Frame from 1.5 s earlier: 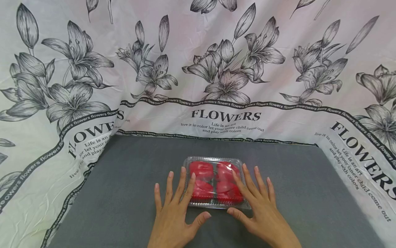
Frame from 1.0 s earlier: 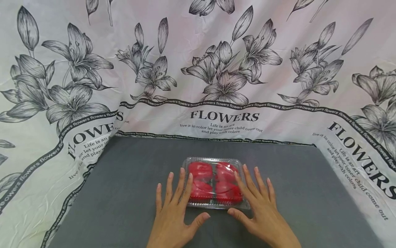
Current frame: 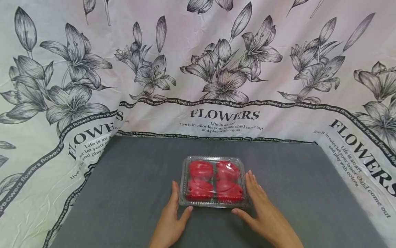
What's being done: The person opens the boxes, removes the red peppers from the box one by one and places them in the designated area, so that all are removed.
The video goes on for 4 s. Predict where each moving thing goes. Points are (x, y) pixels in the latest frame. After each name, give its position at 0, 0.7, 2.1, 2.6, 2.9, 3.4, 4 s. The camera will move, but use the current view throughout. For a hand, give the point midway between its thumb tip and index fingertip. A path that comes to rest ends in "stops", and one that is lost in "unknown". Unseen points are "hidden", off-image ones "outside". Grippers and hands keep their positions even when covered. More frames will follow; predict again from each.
right hand: (241, 192) (242, 193) (242, 192) (243, 194) (242, 193) (245, 192) (249, 189)

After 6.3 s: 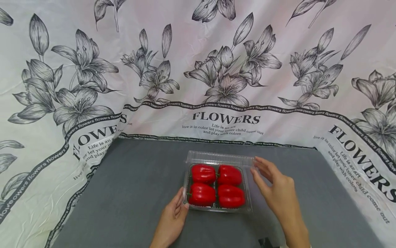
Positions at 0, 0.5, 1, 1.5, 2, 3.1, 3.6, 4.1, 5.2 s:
clear plastic clamshell box: (218, 181) (218, 179) (218, 177) (218, 175) (217, 174) (217, 169) stops
right hand: (256, 165) (257, 159) (257, 154) (255, 150) (254, 149) (249, 147) (249, 146) stops

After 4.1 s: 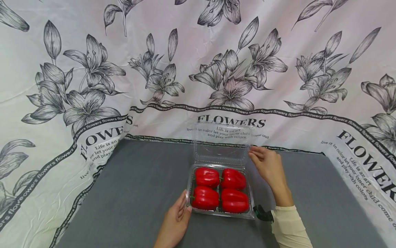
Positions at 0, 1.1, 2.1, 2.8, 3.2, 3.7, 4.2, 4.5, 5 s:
clear plastic clamshell box: (222, 171) (221, 170) (221, 172) (221, 174) (220, 177) (220, 179) stops
right hand: (252, 150) (251, 150) (249, 151) (249, 152) (249, 153) (248, 155) (248, 155) (250, 155) (242, 169)

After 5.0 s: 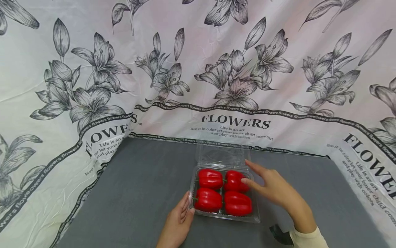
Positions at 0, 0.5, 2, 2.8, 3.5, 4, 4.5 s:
right hand: (246, 170) (242, 195) (238, 202) stops

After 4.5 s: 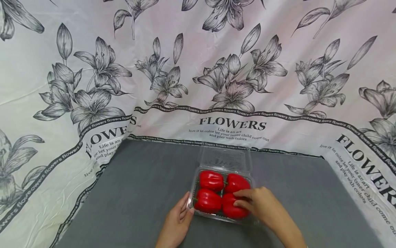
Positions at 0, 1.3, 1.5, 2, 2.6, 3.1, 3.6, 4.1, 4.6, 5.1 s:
red bell pepper: (236, 206) (248, 191) (252, 186) (261, 180) (268, 174) (272, 173) (270, 173) (268, 173) stops
right hand: (237, 200) (253, 183) (257, 180) (267, 174) (274, 168) (279, 166) (275, 165) (272, 166) stops

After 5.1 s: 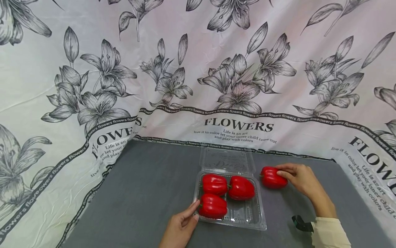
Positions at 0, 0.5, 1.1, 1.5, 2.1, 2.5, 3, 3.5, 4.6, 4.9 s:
right hand: (278, 170) (280, 170) (275, 167) (263, 170) (255, 175) (247, 179) (240, 184) stops

